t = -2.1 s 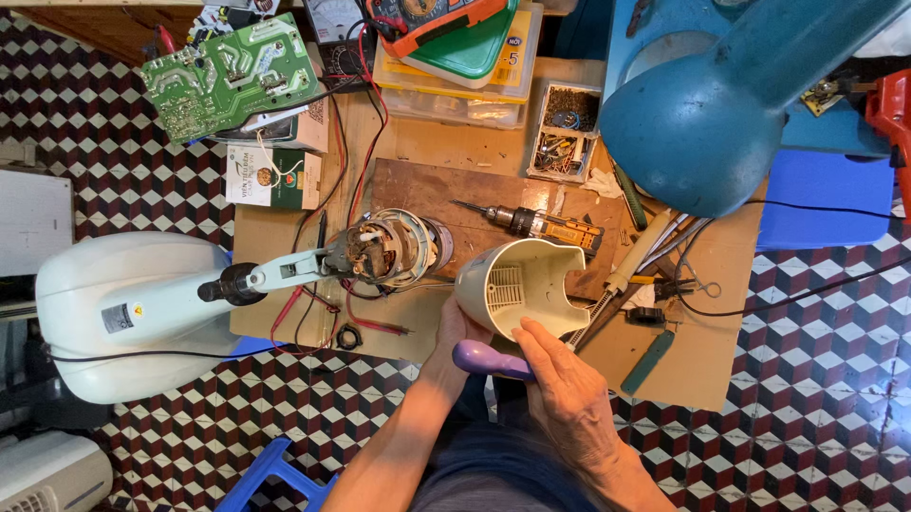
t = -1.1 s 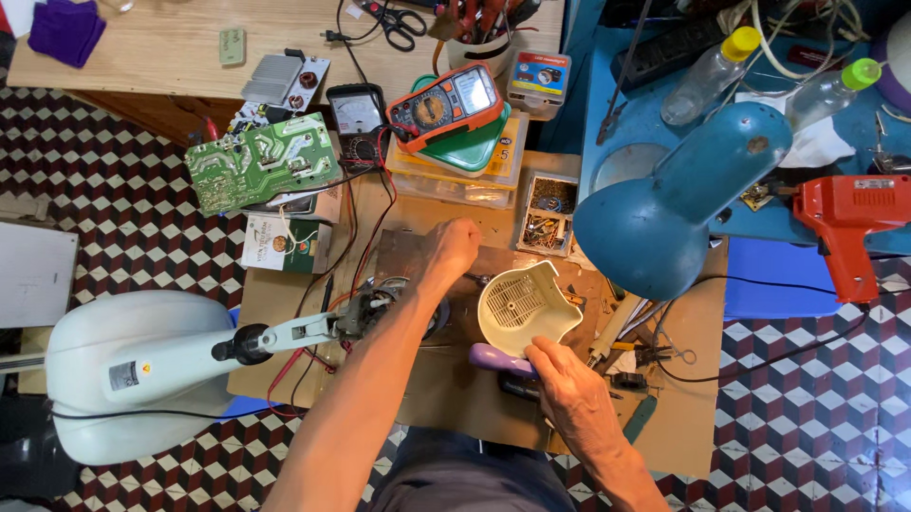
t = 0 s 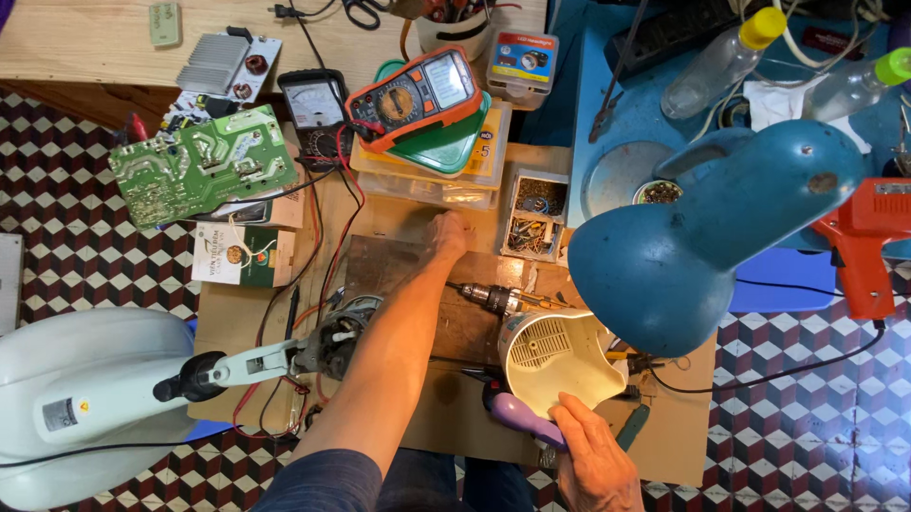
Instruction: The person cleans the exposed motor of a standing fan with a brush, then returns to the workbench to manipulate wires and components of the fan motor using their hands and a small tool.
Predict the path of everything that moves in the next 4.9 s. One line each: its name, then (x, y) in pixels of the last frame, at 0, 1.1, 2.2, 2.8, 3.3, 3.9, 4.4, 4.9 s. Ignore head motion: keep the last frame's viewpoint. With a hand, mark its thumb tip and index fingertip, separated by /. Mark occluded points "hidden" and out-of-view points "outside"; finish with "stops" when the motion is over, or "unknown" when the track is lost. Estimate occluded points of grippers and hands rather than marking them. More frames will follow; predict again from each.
cream plastic motor cover: (558, 361) (544, 356) (583, 382) (442, 237) (391, 221) (455, 294) (627, 408) outside
purple-handled screwdriver: (530, 421) outside (528, 478) (261, 393) (98, 449) (289, 397) outside hidden
pale standing fan with exposed motor: (157, 387) (157, 387) (157, 387) (157, 387) (153, 395) (366, 326) stops
left hand: (473, 235)/(466, 230) (382, 388)/(401, 394) (481, 239)/(481, 239) (411, 436)/(420, 423) (219, 428)/(256, 411) (283, 283)/(299, 269) (420, 384)/(436, 363) (565, 423)/(574, 407)
right hand: (568, 442)/(558, 406) (557, 459)/(545, 423) (584, 472)/(574, 440) (447, 318)/(431, 297) (385, 307)/(374, 291) (438, 396)/(427, 359) (612, 502)/(620, 473) outside

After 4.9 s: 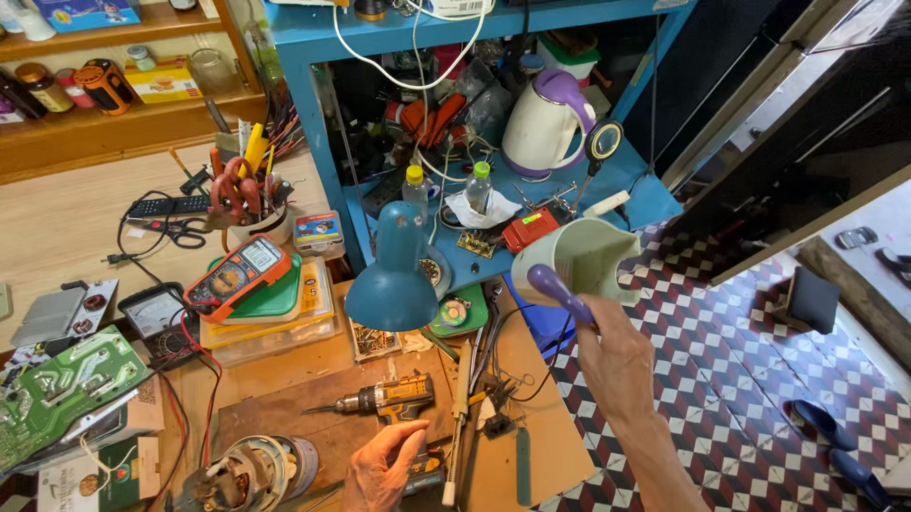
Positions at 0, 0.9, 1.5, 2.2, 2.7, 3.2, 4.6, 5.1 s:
cream plastic motor cover: (576, 263) (540, 156) (522, 169) stops
purple-handled screwdriver: (562, 294) (506, 150) (513, 153) (467, 413) (487, 492) stops
red soldering gun: (530, 230) (530, 230) (530, 230) (530, 230) (534, 245) (570, 268) (532, 401) (525, 398)
left hand: (418, 437)/(422, 424) (438, 442)/(437, 432) (444, 438)/(440, 426) (449, 463)/(449, 450) (425, 475)/(421, 463) (450, 481)/(448, 470) outside outside
right hand: (584, 317)/(579, 298) (528, 162)/(529, 160) (527, 165)/(521, 149) (477, 436)/(476, 426) (529, 269)/(546, 271) (571, 294)/(568, 306) (528, 434)/(519, 438) (522, 437)/(513, 440)

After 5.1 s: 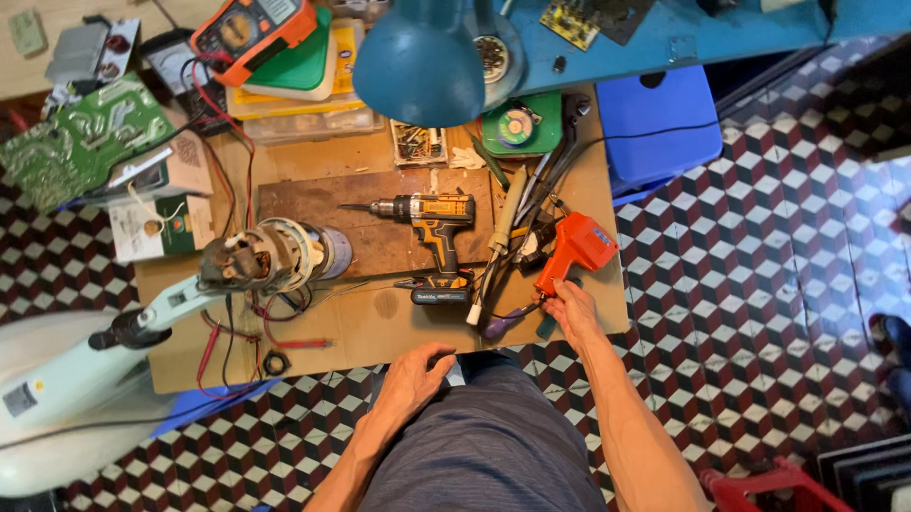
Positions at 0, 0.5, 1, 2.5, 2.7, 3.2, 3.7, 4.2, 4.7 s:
pale standing fan with exposed motor: (100, 350) (100, 350) outside (82, 355) (80, 359) (114, 351) stops
left hand: (454, 358)/(452, 350) (223, 327)/(230, 316) (151, 282)/(158, 271) (128, 294)/(145, 288) (113, 309)/(126, 297) (189, 455)/(218, 433) (221, 487)/(254, 477) (166, 271)/(209, 269) (168, 122)/(200, 125)
right hand: (563, 285)/(552, 284) (505, 300)/(507, 315) (307, 309)/(311, 315) (292, 360)/(309, 363) (286, 375)/(303, 375) (320, 453)/(335, 441) (326, 477)/(335, 476) (258, 341)/(278, 282) (299, 253)/(324, 221)

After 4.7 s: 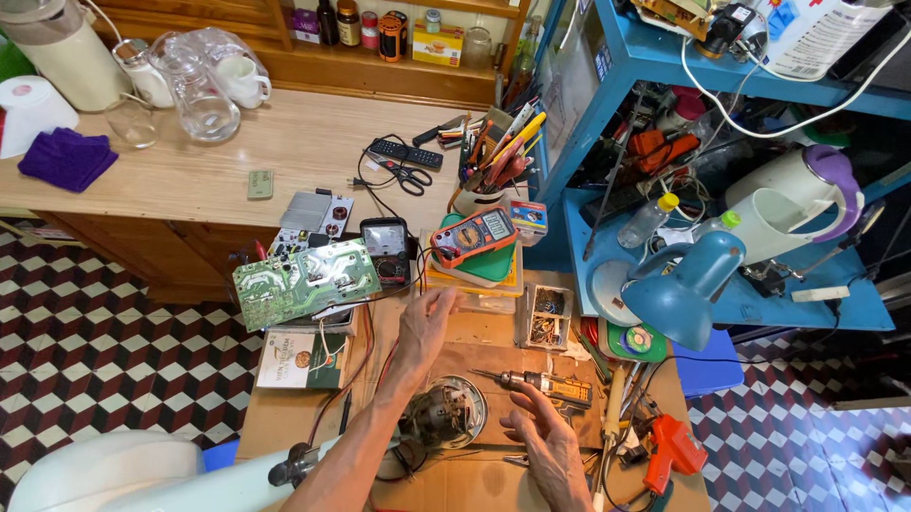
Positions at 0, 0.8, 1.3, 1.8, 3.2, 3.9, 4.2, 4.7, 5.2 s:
wooden-handled paintbrush: hidden (474, 176) (459, 161) (506, 448) outside outside outside outside outside
left hand: (450, 292)/(457, 295) (473, 189)/(465, 173) (460, 163)/(454, 155) (472, 456)/(481, 443) outside outside outside outside outside
right hand: (518, 411)/(525, 385) (507, 338)/(507, 326) (524, 351)/(522, 340) (560, 436)/(532, 424) outside outside outside outside outside

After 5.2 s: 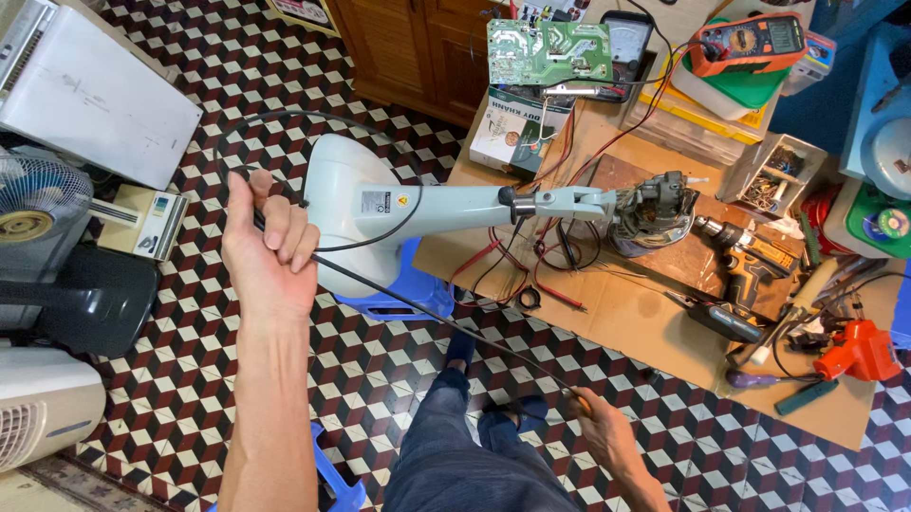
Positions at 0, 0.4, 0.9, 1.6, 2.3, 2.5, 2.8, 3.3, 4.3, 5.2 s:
pale standing fan with exposed motor: (463, 206) (463, 206) (463, 206) (463, 206) (462, 208) (467, 197) (467, 210) (614, 317) outside outside
wooden-handled paintbrush: (584, 407) (663, 392) (535, 297) (644, 320) (617, 372) (612, 384) (604, 399) outside outside outside
black fan power cord: (306, 253) (394, 274) (460, 317) (576, 279) (551, 187) (574, 166) (596, 152) (739, 317) outside outside
left hand: (228, 175)/(268, 177) (415, 241)/(424, 255) (504, 321)/(514, 297) (590, 298)/(599, 274) (538, 218)/(505, 206) (543, 221)/(519, 220) (549, 235)/(517, 224) (612, 351)/(576, 330) outside outside
right hand: (574, 403)/(570, 395) (665, 324)/(656, 327) (536, 211)/(517, 216) (636, 307)/(631, 292) (649, 378)/(629, 386) (620, 382)/(596, 396) (620, 389)/(597, 392) (730, 509)/(689, 486) outside outside

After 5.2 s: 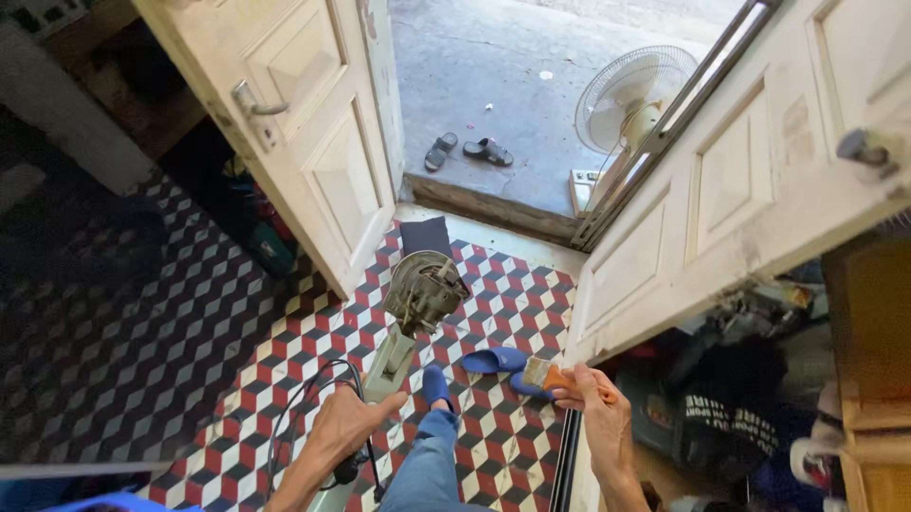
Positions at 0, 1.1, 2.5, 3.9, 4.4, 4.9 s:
pale standing fan with exposed motor: (370, 405) (488, 92) (529, 49) (534, 38) (536, 31) (535, 30)
wooden-handled paintbrush: (555, 377) (625, 23) outside outside outside outside
black fan power cord: (316, 405) (474, 66) (525, 25) (538, 17) (544, 11) (548, 16)
left hand: (402, 400)/(375, 412) (533, 69)/(513, 77) (571, 28)/(554, 38) (576, 15)/(561, 36) (579, 7)/(564, 31) (576, 7)/(560, 34)
right hand: (585, 367)/(566, 373) (634, 19)/(631, 20) outside outside outside outside

